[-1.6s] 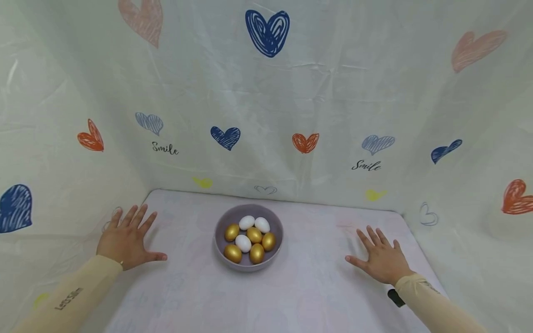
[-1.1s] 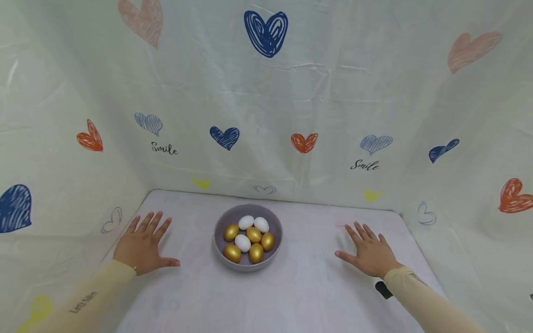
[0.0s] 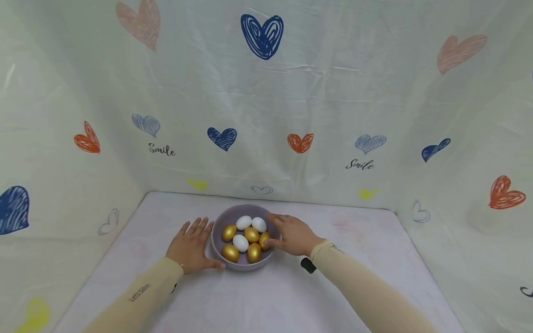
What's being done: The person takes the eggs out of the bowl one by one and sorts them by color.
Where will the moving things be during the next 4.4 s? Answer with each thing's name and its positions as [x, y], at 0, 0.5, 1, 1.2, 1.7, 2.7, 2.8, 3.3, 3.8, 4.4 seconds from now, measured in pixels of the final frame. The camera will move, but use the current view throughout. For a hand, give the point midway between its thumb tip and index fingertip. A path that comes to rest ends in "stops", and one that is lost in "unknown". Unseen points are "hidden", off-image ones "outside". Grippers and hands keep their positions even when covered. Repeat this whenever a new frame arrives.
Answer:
golden egg: [252, 235] [252, 235] [249, 235] [248, 235] [248, 236] [257, 224] [264, 220] [295, 224] [294, 234] [294, 236]
right hand: [262, 231] [248, 235] [244, 237] [242, 238] [242, 238] [252, 226] [259, 222] [290, 226] [291, 235] [290, 236]

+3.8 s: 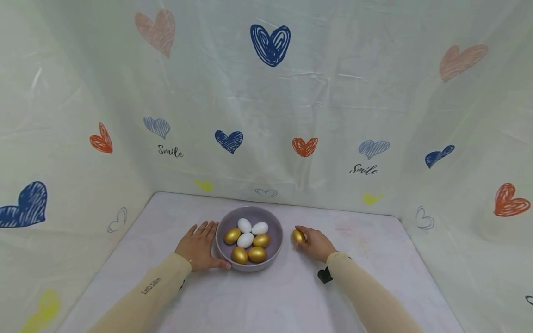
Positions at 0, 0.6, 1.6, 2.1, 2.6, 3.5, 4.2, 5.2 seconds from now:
golden egg: [257, 254] [257, 254] [257, 254] [257, 254] [257, 254] [254, 253] [253, 253] [257, 238]
right hand: [294, 238] [294, 239] [294, 225] [260, 229] [248, 238] [246, 251] [245, 256] [251, 241]

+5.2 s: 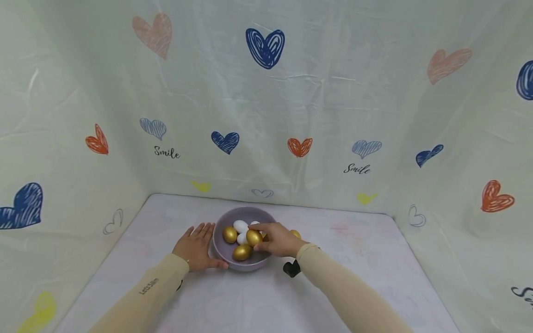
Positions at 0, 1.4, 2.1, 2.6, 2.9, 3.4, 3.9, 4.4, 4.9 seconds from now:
golden egg: [254, 238] [310, 228] [308, 235] stops
right hand: [248, 241] [305, 230] [305, 237] [303, 239] [303, 239] [305, 238] [306, 240] [307, 239] [317, 238]

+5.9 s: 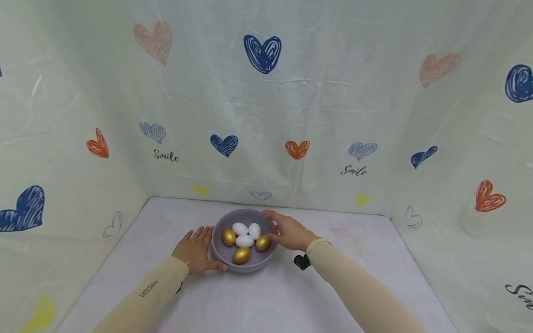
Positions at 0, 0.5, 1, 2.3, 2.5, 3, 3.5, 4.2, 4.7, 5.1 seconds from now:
golden egg: [242, 255] [242, 255] [242, 255] [237, 256] [236, 256] [236, 255] [237, 255] [241, 241] [265, 232] [301, 226]
right hand: [262, 226] [251, 234] [244, 239] [232, 256] [233, 256] [229, 257] [230, 259] [234, 243] [260, 235] [297, 228]

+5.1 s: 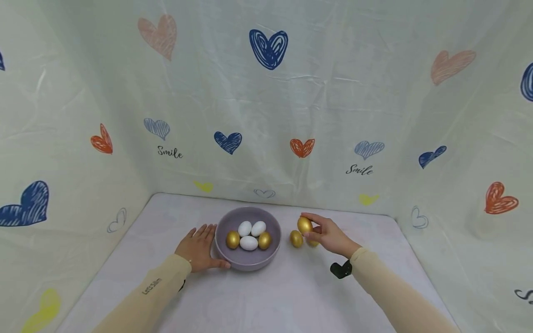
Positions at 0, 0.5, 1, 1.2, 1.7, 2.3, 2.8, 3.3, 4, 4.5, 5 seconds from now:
golden egg: [305, 226] [329, 231] [331, 234] [328, 234] [329, 235] [327, 237] [328, 239] [332, 239] stops
right hand: [301, 227] [325, 231] [327, 235] [326, 235] [325, 236] [325, 239] [327, 240] [331, 242] [333, 243] [337, 234] [285, 217]

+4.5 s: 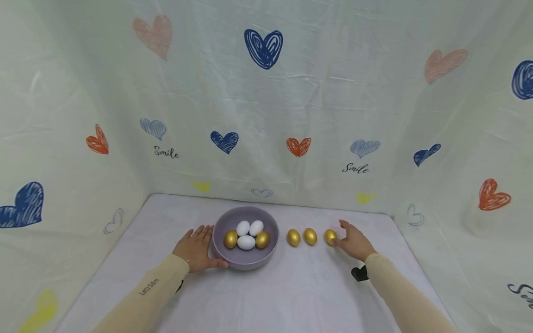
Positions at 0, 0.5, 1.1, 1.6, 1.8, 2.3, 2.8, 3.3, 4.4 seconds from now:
golden egg: [262, 240] [262, 240] [262, 240] [259, 241] [259, 242] [257, 242] [257, 242] [257, 233] [260, 228]
right hand: [334, 233] [282, 216] [258, 237] [258, 247] [255, 244] [251, 243] [252, 244] [252, 236] [255, 231]

